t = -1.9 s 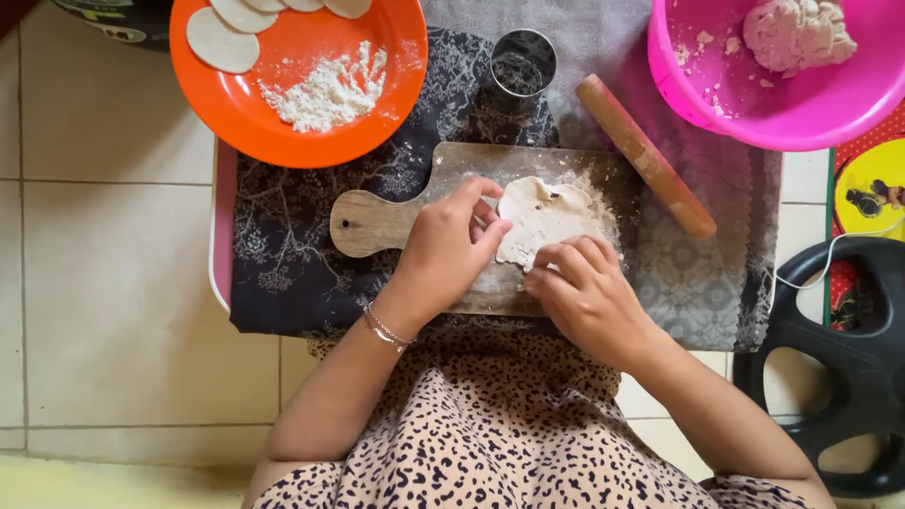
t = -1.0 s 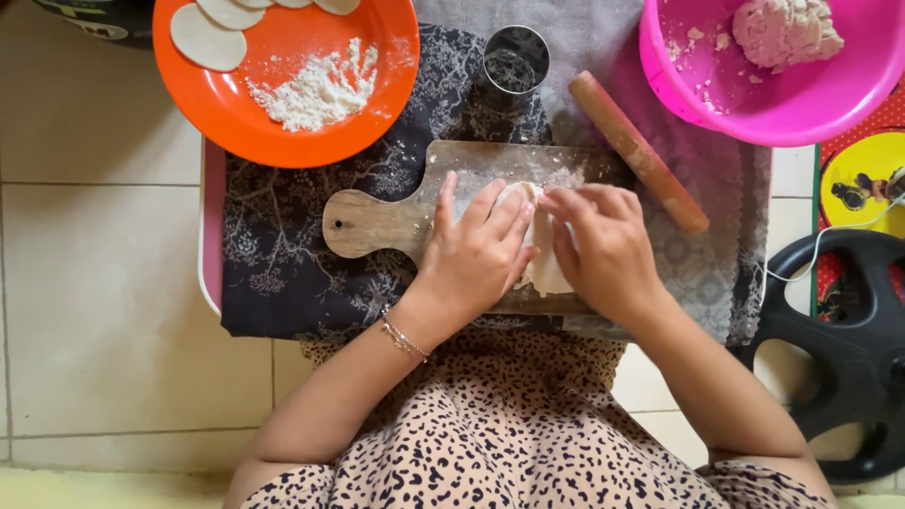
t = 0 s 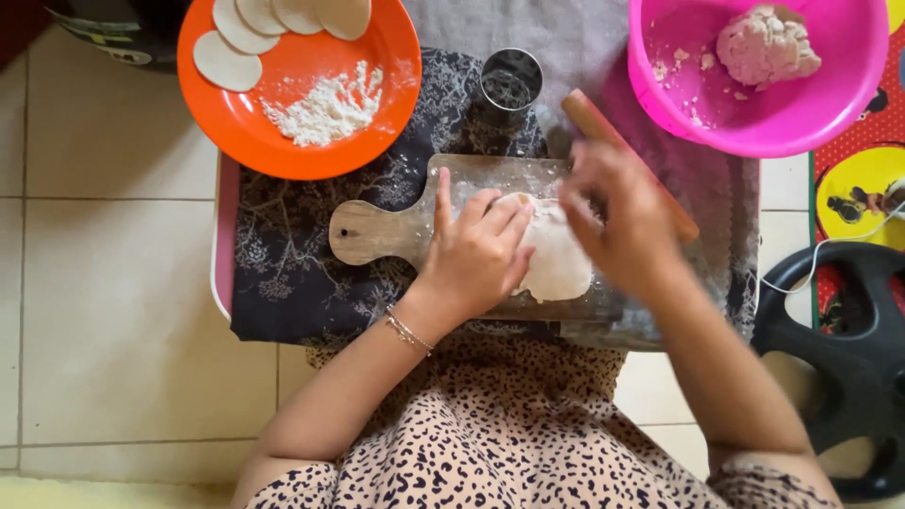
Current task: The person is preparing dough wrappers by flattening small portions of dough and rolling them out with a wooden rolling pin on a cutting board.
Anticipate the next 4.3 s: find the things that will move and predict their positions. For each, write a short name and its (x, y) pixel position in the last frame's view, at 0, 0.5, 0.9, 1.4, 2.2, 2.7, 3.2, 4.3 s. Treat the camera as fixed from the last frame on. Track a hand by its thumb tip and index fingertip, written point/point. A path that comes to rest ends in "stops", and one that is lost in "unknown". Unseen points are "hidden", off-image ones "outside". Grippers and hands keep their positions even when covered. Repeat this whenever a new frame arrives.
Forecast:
round metal cutter: (511, 85) (563, 121) (585, 255) (576, 260) stops
small piece of dough: (549, 250) (544, 224) stops
left hand: (533, 247)/(529, 202) (482, 207)/(487, 174) (554, 249)/(562, 226) (552, 249)/(559, 227) (548, 244)/(553, 232) (547, 245)/(554, 235) (573, 275)/(579, 219) (549, 272)/(563, 247)
right hand: (556, 192)/(572, 177) (533, 148)/(560, 49) (573, 293)/(591, 215) (565, 298)/(586, 222) (551, 298)/(571, 222) (555, 299)/(563, 227) (685, 253)/(671, 198) (590, 303)/(585, 247)

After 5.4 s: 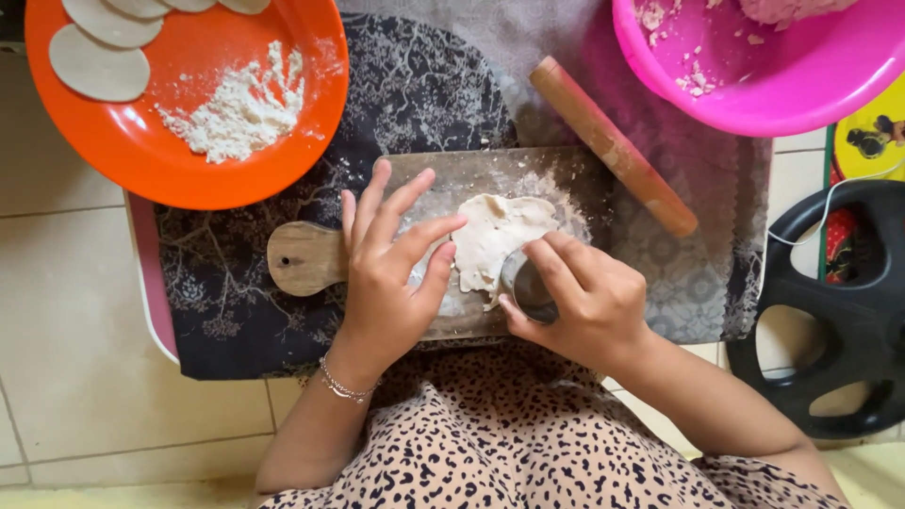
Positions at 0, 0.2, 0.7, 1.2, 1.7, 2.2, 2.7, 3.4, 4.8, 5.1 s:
round metal cutter: (534, 287) (537, 286) (574, 275) (666, 244) (662, 244) (544, 164) (512, 101) (460, 56) (468, 36) (468, 36)
round dough wrapper: hidden hidden hidden (548, 267) (547, 269) (459, 243) (395, 195) (399, 198) (154, 9) (142, 3)
left hand: (452, 249)/(465, 224) (455, 254)/(468, 227) (472, 260)/(482, 238) (542, 313)/(569, 263) (551, 288)/(545, 290) (432, 223)/(447, 199) (394, 183)/(404, 165) (391, 185)/(393, 146) (220, 208)/(199, 184) (224, 214)/(203, 187)
right hand: (514, 286)/(528, 240) (516, 289)/(526, 245) (559, 287)/(578, 226) (706, 241)/(681, 186) (682, 246)/(684, 185) (514, 183)/(554, 96) (480, 125)/(515, 37) (439, 88)/outside outside outside

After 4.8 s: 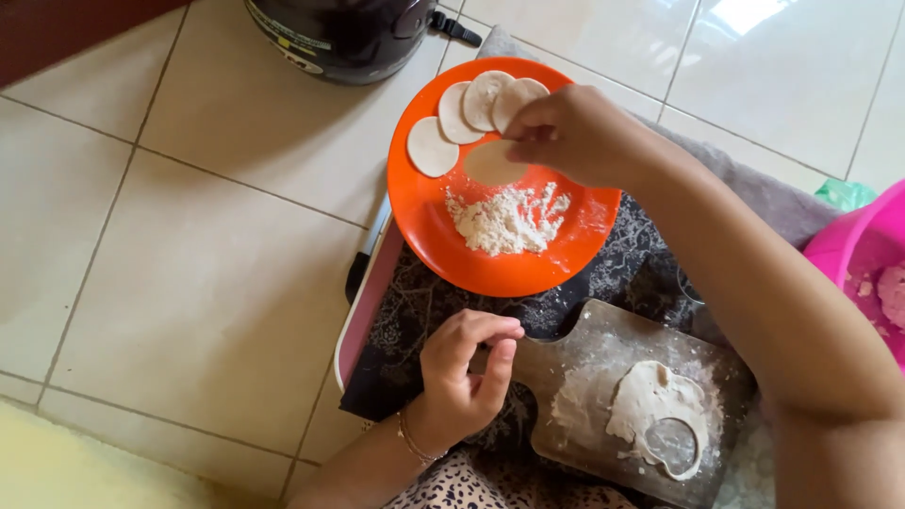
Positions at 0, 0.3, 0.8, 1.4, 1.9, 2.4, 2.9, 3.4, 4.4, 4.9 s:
small piece of dough: (656, 410) (656, 410) (656, 410) (665, 410) (659, 403) (641, 405) (662, 385) (662, 378) (660, 369) (671, 388)
round dough wrapper: (495, 163) (480, 149) (489, 148) stops
left hand: (513, 343)/(514, 324) (512, 348)/(514, 326) (520, 350)/(522, 333) (672, 387)/(694, 371) (672, 397)/(673, 386) (649, 405)/(667, 358) (659, 402)/(662, 389) (645, 399)/(679, 384) (648, 398)/(657, 379) (691, 415)/(686, 396)
right hand: (519, 157)/(511, 144) (499, 140)/(494, 121) (591, 163)/(594, 138) (709, 453)/(729, 431) (698, 443)/(731, 421) (691, 420)/(695, 412) (717, 437)/(716, 415) (650, 455)/(652, 455) (663, 390)/(701, 361) (697, 407)/(711, 404)

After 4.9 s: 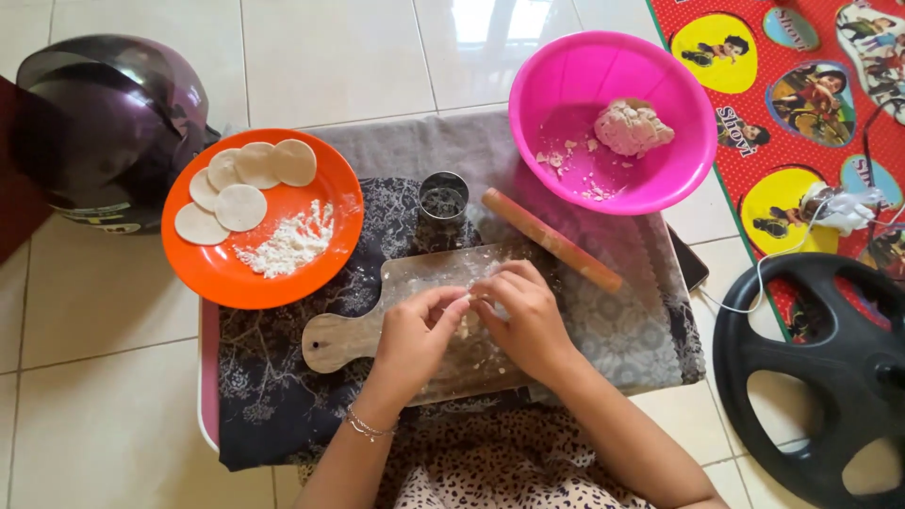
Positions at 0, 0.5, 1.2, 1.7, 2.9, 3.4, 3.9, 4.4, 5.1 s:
small piece of dough: (471, 301) (476, 326) (477, 299) (471, 308) (462, 320) (455, 315) (458, 323) (467, 316) (489, 302)
left hand: (466, 307)/(467, 297) (468, 329)/(468, 315) (468, 318)/(463, 291) (470, 324)/(469, 296) (464, 330)/(461, 303) (440, 325)/(436, 294) (447, 324)/(448, 315) (461, 330)/(465, 306) (422, 323)/(432, 298)
right hand: (470, 299)/(469, 290) (473, 321)/(469, 302) (477, 307)/(476, 284) (469, 320)/(470, 283) (467, 324)/(468, 308) (477, 310)/(471, 288) (476, 331)/(480, 321) (496, 316)/(491, 296) (488, 320)/(473, 294)

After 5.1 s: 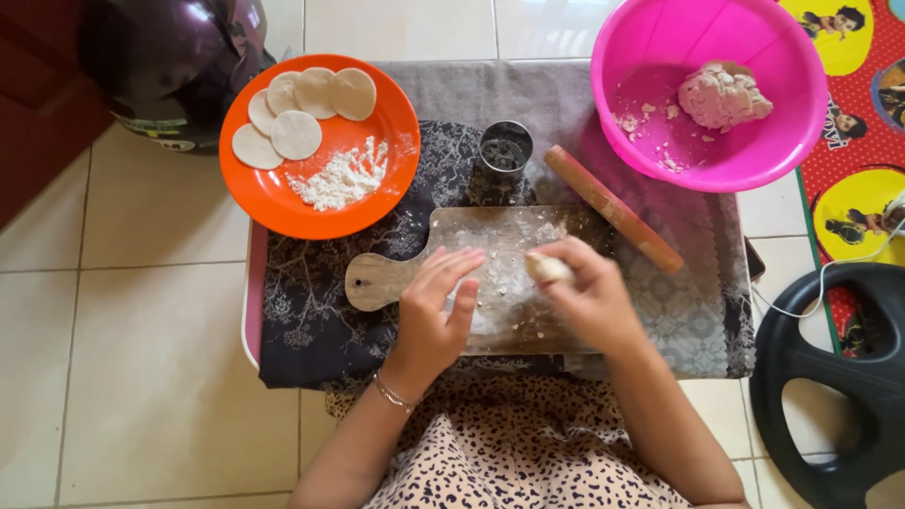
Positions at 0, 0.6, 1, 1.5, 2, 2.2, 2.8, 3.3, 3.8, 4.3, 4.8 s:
wooden rolling pin: (612, 208) (612, 208) (612, 208) (612, 208) (604, 217) (598, 221) (590, 298) (586, 305) (572, 304) (600, 269) (588, 285)
small piece of dough: (547, 269) (551, 258) (541, 271) (527, 287) (536, 270) (541, 272) (489, 268) (490, 264) (487, 265) (498, 276) (500, 285)
left hand: (477, 279)/(488, 256) (425, 295)/(469, 263) (464, 290)/(477, 262) (472, 279)/(478, 261) (485, 279)/(480, 259) (536, 291)/(536, 266) (481, 282)/(483, 248) (479, 280)/(485, 244) (482, 277)/(486, 248) (502, 295)/(504, 273) (505, 296)/(507, 270)
right hand: (539, 288)/(528, 258) (549, 245)/(532, 233) (621, 212)/(586, 275) (529, 294)/(523, 273) (602, 236)/(614, 209) (593, 256)/(608, 220) (595, 314)/(576, 278) (591, 324)/(573, 286) (566, 319)/(553, 281) (594, 280)/(586, 255) (583, 301)/(567, 275)

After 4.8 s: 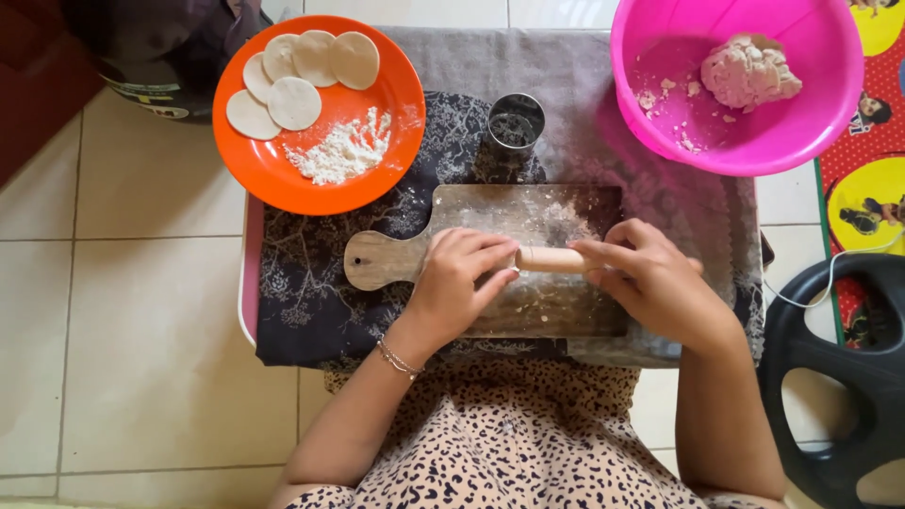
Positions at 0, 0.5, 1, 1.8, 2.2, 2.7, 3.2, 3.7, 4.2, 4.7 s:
wooden rolling pin: (602, 263) (638, 202) (658, 188) stops
small piece of dough: (511, 260) (513, 260) (517, 252) (520, 261) (522, 266) (582, 243) (570, 261) (557, 279) (545, 309) (517, 304)
left hand: (515, 272)/(518, 245) (504, 260)/(500, 249) (500, 267)/(506, 258) (470, 235)/(465, 216) stops
right hand: (595, 279)/(580, 252) (622, 214)/(635, 202) (529, 257)/(523, 234) (541, 267)/(523, 260) (539, 279)/(537, 272) (597, 224)/(577, 207) (638, 184)/(605, 254) (560, 291)/(555, 275) (548, 314)/(545, 309) (514, 309)/(510, 305)

